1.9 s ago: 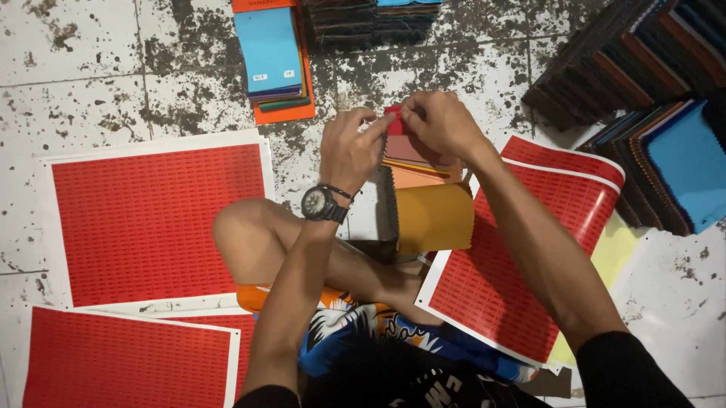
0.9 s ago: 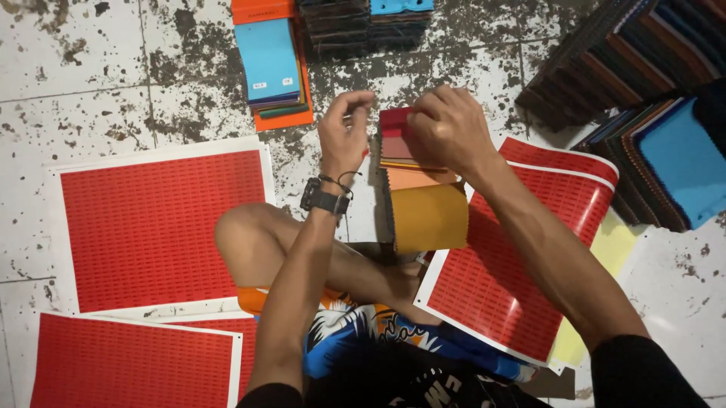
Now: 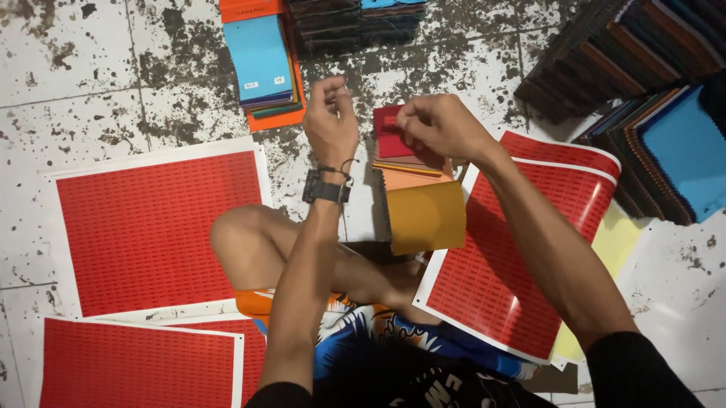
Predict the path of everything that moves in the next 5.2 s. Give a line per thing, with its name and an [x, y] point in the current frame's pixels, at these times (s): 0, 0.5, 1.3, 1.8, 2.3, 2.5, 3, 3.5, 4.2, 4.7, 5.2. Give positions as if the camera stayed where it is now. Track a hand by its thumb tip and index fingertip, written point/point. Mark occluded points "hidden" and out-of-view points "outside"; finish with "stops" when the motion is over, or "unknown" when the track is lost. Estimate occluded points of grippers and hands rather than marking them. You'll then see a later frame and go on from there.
left hand: [340, 89]/[342, 80] [361, 134]/[374, 124] [354, 132]/[364, 114] [350, 127]/[357, 112] [369, 127]/[384, 119] [372, 131]/[382, 126] [367, 129]/[376, 127] [364, 127]/[376, 120] [383, 147]/[382, 130] [402, 191]/[375, 161] [399, 192]/[357, 156]
right hand: [405, 122]/[403, 134] [394, 121]/[395, 124] [405, 107]/[410, 108] [409, 114]/[411, 112] [408, 171]/[414, 149] [414, 182]/[396, 132] [409, 139]/[401, 108] [414, 140]/[418, 130] [435, 243]/[426, 239] [453, 170]/[453, 148] [474, 192]/[509, 145]

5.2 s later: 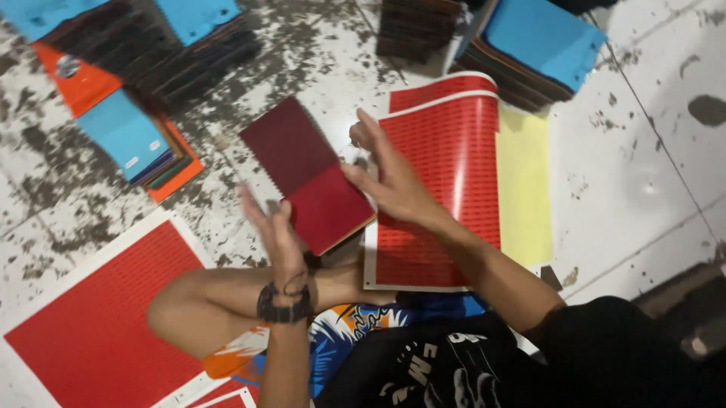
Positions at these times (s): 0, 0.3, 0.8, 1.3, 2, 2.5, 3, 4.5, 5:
red sticker sheet with exposed yellow backing: [448, 193] [444, 197] [453, 212] [454, 212] [454, 209] [456, 208] [465, 200] stops
left hand: [285, 200]/[239, 184] [449, 182]/[463, 167] [484, 170]/[483, 129] [478, 175]/[488, 127] [488, 140]/[498, 107] [484, 146]/[504, 99] [500, 138]/[498, 83] [500, 98]/[469, 47] [484, 116]/[482, 61]
right hand: [344, 168]/[360, 110] [511, 147]/[507, 127] [481, 142]/[484, 138] [487, 137]/[491, 134] [484, 137]/[484, 132] [486, 137]/[488, 132] [517, 121]/[517, 119] [510, 127]/[505, 109] [487, 117]/[488, 123]

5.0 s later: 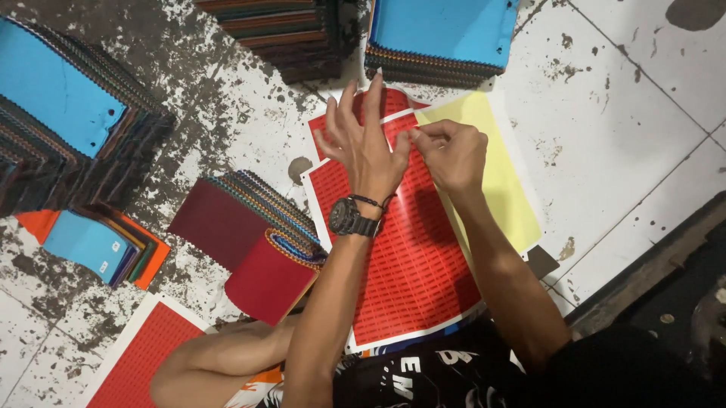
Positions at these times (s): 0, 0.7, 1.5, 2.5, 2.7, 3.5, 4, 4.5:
small red sticker: hidden hidden hidden hidden hidden [159, 291] [170, 281] [180, 232]
small red sticker: hidden hidden hidden hidden hidden [102, 281] [118, 291] hidden
small red sticker: hidden hidden hidden hidden hidden [179, 342] [186, 329] hidden
left hand: [405, 133]/[379, 80] [396, 122]/[367, 75] [373, 103]/[343, 78] [399, 131]/[361, 81] [369, 103]/[324, 80] [118, 311]/[159, 279] [134, 311]/[165, 282] [184, 276]/[176, 259]
right hand: [412, 129]/[417, 133] [409, 126]/[413, 125] [420, 128]/[416, 133] [410, 118]/[413, 114] [428, 116]/[423, 119] [203, 253]/[186, 248] [185, 271]/[186, 269] [188, 230]/[193, 230]

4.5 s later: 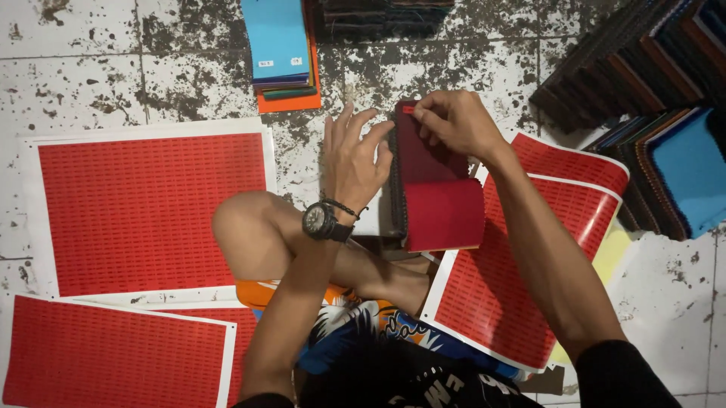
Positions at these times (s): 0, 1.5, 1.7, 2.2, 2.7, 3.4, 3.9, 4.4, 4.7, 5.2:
small red sticker: hidden [389, 109] [389, 110] [406, 120] [411, 110] hidden hidden hidden hidden hidden
small red sticker: hidden hidden hidden hidden hidden hidden [387, 100] [409, 122] [412, 117] [412, 111]
left hand: [381, 143]/[389, 125] [379, 130]/[385, 88] [378, 130]/[385, 89] [387, 133]/[400, 93] [373, 129]/[390, 105] [375, 124]/[410, 111] [367, 128]/[372, 75] [387, 128]/[390, 74] [387, 131]/[392, 73] [376, 139]/[395, 109]
right hand: [419, 116]/[416, 119] [425, 109]/[435, 120] [421, 117]/[431, 125] [416, 127]/[414, 124] [420, 119]/[418, 121] [417, 108]/[420, 83] [426, 114]/[437, 123] [421, 122]/[415, 116] [422, 125]/[418, 124] [422, 116]/[421, 117]

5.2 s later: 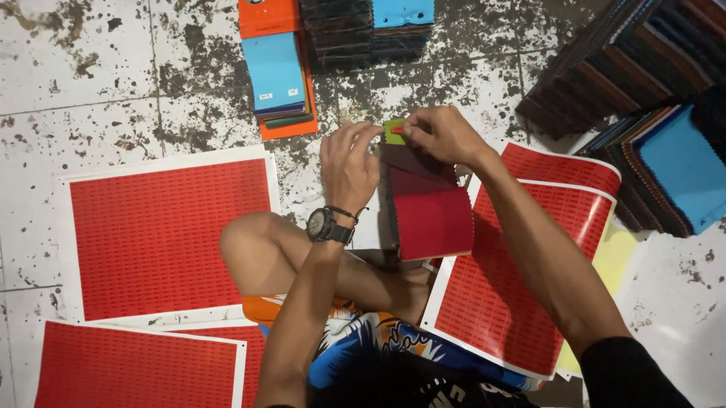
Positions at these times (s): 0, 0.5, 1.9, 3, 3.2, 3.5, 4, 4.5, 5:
small red sticker: hidden hidden [379, 171] hidden hidden hidden hidden [366, 161] [394, 145]
left hand: [365, 157]/[380, 129] [373, 147]/[389, 136] [372, 144]/[363, 103] [363, 156]/[382, 138] [371, 149]/[390, 136] [370, 149]/[389, 130] [357, 149]/[364, 122] [359, 134]/[363, 117] [394, 98]/[394, 97]
right hand: [407, 134]/[407, 135] [402, 138]/[409, 137] [404, 147]/[401, 144] [398, 129]/[403, 136] [399, 133]/[403, 138] [406, 130]/[405, 115] [407, 130]/[403, 112] [409, 137]/[413, 141] [396, 149]/[394, 149]

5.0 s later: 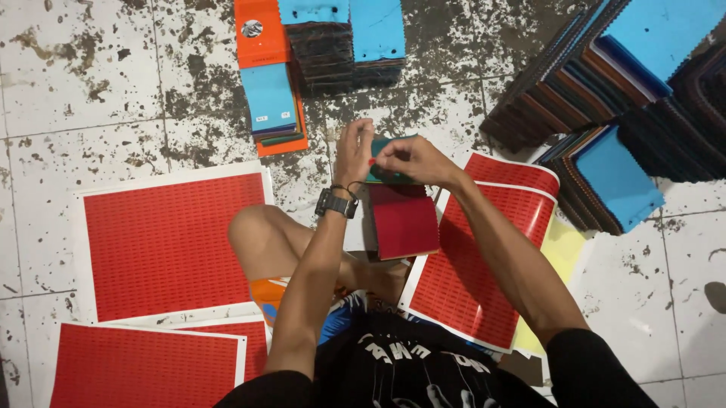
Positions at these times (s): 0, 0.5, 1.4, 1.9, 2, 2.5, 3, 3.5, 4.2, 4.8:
small red sticker: [372, 161] [374, 149] [373, 146] hidden hidden hidden hidden hidden hidden hidden
left hand: [371, 123]/[372, 120] [351, 147]/[355, 141] [355, 164]/[367, 145] [344, 124]/[353, 117] [352, 114]/[368, 108] [365, 112]/[379, 111] [347, 154]/[354, 149] [355, 166]/[369, 152] [359, 169]/[369, 149] [348, 174]/[352, 149]
right hand: [374, 165]/[372, 164] [381, 150]/[381, 153] [385, 146]/[385, 142] [396, 183]/[392, 174] [381, 175]/[377, 162] [376, 164]/[374, 164] [379, 148]/[379, 154] [379, 151]/[382, 153] [383, 144]/[391, 148] [391, 196]/[389, 143]

